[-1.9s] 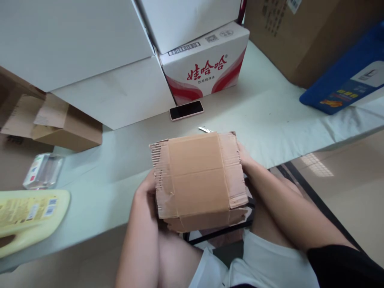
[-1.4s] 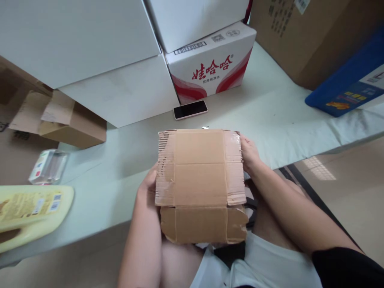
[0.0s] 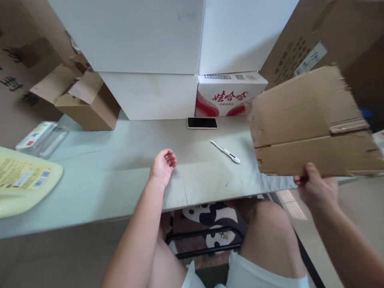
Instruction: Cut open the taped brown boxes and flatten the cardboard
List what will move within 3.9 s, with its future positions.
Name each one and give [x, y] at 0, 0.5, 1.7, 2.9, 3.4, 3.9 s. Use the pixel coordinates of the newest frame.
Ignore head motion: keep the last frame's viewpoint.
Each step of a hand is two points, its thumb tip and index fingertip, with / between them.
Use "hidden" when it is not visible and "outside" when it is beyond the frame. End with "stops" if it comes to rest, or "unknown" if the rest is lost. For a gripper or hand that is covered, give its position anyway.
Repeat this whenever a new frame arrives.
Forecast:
brown cardboard box: [87, 102] [87, 102] [111, 130] [180, 167] [194, 135] [192, 154]
left hand: [168, 151]/[169, 153] [164, 149]/[165, 151] [72, 177]/[67, 179] unknown

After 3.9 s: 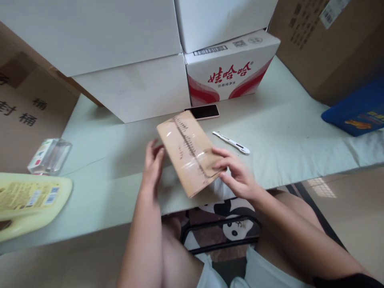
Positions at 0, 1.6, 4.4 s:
white utility knife: [232, 143] [266, 153] [240, 147]
left hand: [164, 151]/[161, 145] [155, 151]/[158, 146] [136, 152]/[153, 152]
right hand: [218, 175]/[211, 170] [265, 146]/[244, 144] [212, 179]/[210, 173]

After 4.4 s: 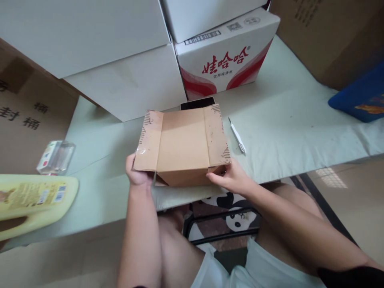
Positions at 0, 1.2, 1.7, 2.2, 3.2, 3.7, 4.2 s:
brown cardboard box: [183, 146] [183, 158] [176, 139] [336, 92] hidden hidden hidden
brown cardboard box: hidden [64, 115] [64, 115] [64, 115] [64, 115] [64, 120] [167, 173]
right hand: [207, 174]/[205, 168] [224, 154]/[225, 160] [223, 148]/[223, 142] [321, 141]/[332, 149] [125, 147]/[120, 144] [70, 138]/[68, 127] [188, 165]/[190, 133]

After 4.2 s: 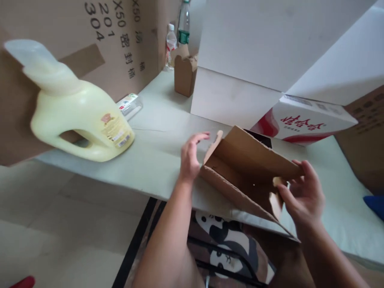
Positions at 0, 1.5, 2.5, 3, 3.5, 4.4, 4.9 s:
brown cardboard box: [249, 176] [273, 152] [241, 159] [242, 159] [242, 158] [238, 160] [248, 163]
white utility knife: hidden hidden [291, 179] [367, 191] [335, 185] [338, 192] [297, 174]
left hand: [188, 141]/[206, 139] [253, 155]/[246, 170] [224, 142]/[226, 139] stops
right hand: [274, 181]/[299, 159] [324, 188]/[312, 171] [284, 184]/[284, 174] [353, 187]/[353, 192] [328, 183]/[317, 184] [326, 190]/[317, 193] [279, 182]/[278, 176]

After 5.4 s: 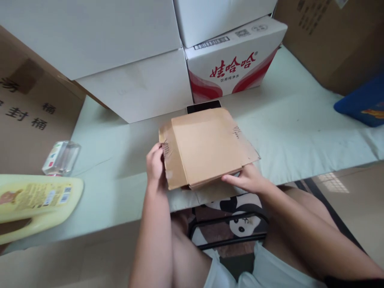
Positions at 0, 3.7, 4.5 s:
brown cardboard box: [205, 148] [336, 97] [286, 48]
left hand: [162, 148]/[166, 146] [168, 148]/[171, 149] [157, 148]/[160, 151]
right hand: [219, 177]/[215, 156] [323, 148]/[330, 153] [246, 96]/[247, 98]

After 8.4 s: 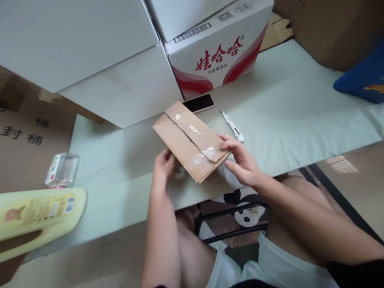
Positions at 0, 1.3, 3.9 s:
brown cardboard box: [191, 142] [185, 145] [175, 153]
white utility knife: [232, 126] [261, 151] [236, 116]
left hand: [176, 150]/[173, 148] [155, 144]/[144, 139] [159, 170]/[155, 169]
right hand: [226, 162]/[220, 151] [266, 147]/[259, 148] [221, 145]/[218, 153]

